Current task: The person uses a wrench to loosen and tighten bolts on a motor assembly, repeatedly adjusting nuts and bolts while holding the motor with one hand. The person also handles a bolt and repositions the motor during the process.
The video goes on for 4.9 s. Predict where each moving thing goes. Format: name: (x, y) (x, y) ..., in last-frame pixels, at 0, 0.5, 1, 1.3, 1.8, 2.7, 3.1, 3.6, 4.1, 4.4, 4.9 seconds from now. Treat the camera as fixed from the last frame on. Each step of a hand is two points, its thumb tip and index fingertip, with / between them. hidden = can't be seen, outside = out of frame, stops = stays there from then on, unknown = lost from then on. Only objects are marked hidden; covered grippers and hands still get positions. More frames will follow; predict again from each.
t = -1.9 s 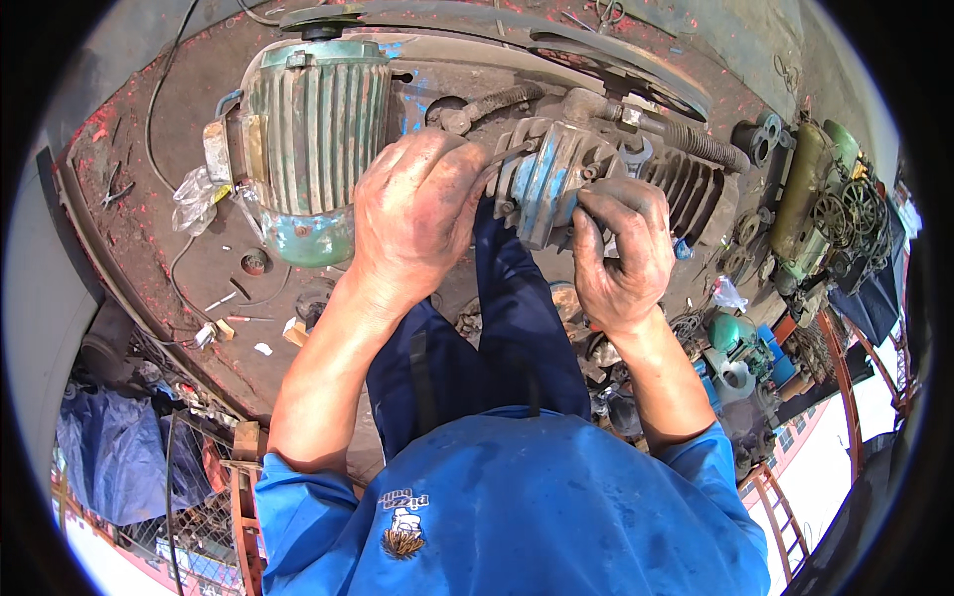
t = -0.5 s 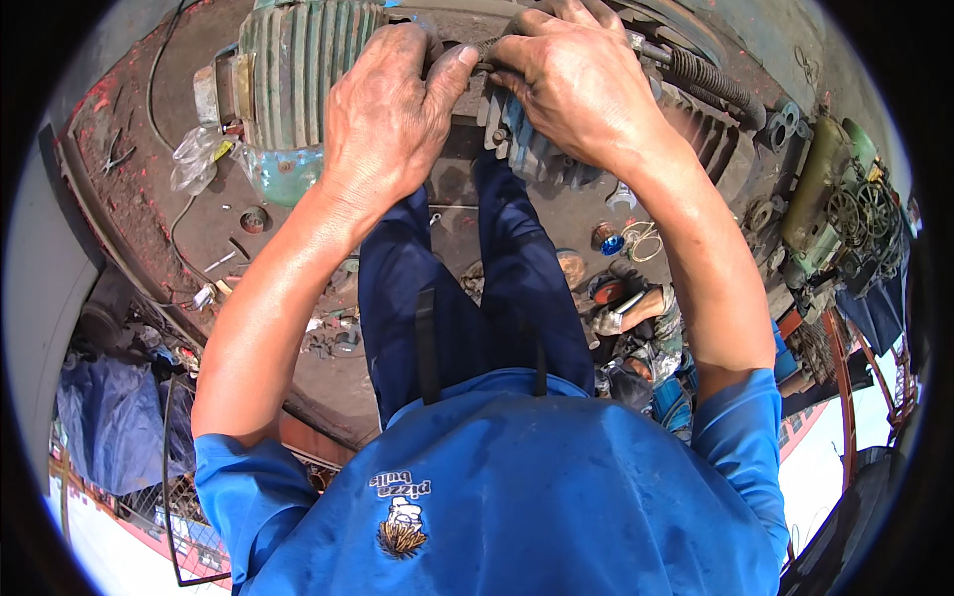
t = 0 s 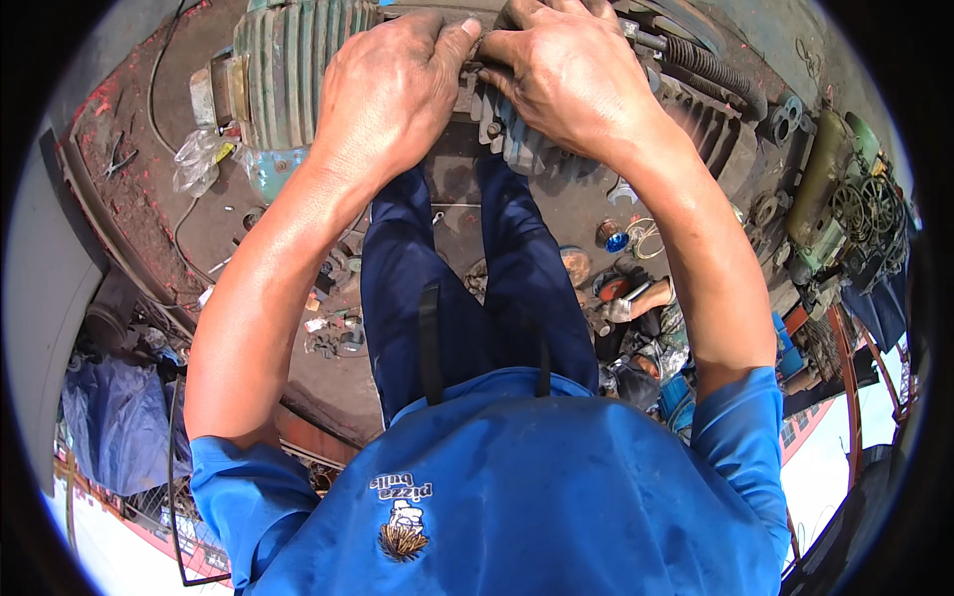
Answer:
L-shaped metal hex key: (474, 61) (466, 53) (460, 65) (469, 65) (464, 60) (434, 60) (449, 58) (443, 59) (445, 64) (448, 59) (454, 51)
left hand: (475, 42)/(442, 50) (458, 30)/(455, 83) (446, 31)/(421, 59) (466, 32)/(460, 90) (455, 44)/(418, 70) (456, 69)/(399, 73) (485, 72)/(440, 50) (466, 98)/(416, 109) (451, 95)/(415, 96) (492, 67)/(456, 53) (454, 67)/(412, 38)

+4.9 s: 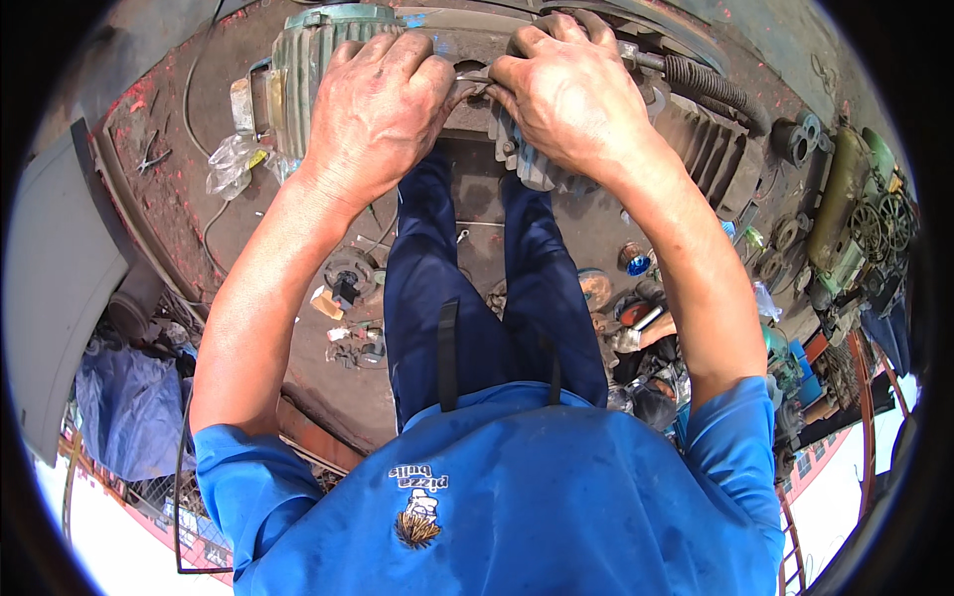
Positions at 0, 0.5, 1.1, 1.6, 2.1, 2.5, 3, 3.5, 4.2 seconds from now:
L-shaped metal hex key: (471, 79) (480, 90) (486, 92) (475, 92) (491, 79) (491, 59) (492, 31) (485, 40) (452, 81)
left hand: (470, 93)/(434, 67) (478, 93)/(442, 87) (469, 88)/(453, 84) (452, 65)/(465, 86) (510, 106)/(506, 80) (513, 71)/(503, 65) (520, 71)/(516, 57) (531, 74)/(514, 73) (488, 79)/(473, 61)
right hand: (507, 91)/(501, 73) (500, 99)/(506, 79) (505, 92)/(504, 75) (502, 99)/(506, 80) (508, 86)/(499, 75) (498, 91)/(491, 72) (490, 73)/(488, 51) (556, 16)/(542, 1) (513, 109)/(520, 87)

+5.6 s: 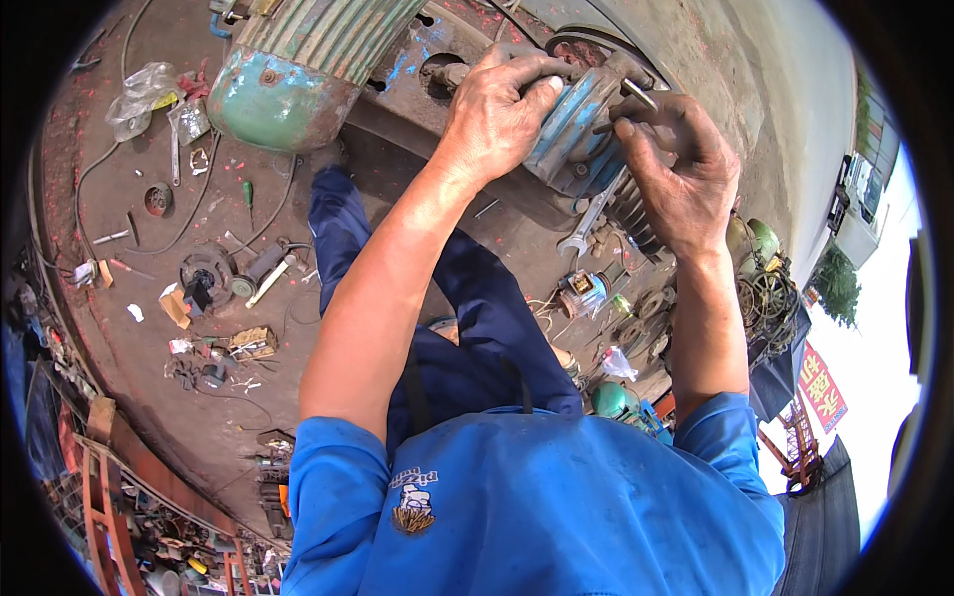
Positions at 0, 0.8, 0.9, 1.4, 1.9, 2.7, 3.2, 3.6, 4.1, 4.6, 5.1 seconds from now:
left hand: (561, 88)/(564, 67) (575, 218)/(564, 179) (543, 170)/(544, 148) (502, 103)/(479, 108) (545, 145)/(513, 125) (564, 129)/(514, 126) (508, 108)/(488, 116) (566, 159)/(508, 136) (498, 90)/(463, 98) (549, 177)/(529, 126) (549, 137)/(505, 113)
right hand: (620, 132)/(630, 112) (568, 210)/(580, 185) (544, 181)/(562, 160) (528, 160)/(523, 136) (543, 160)/(551, 137) (543, 159)/(550, 138) (548, 158)/(553, 131) (549, 160)/(558, 135) (517, 140)/(513, 128) (538, 129)/(527, 117) (568, 168)/(564, 168)

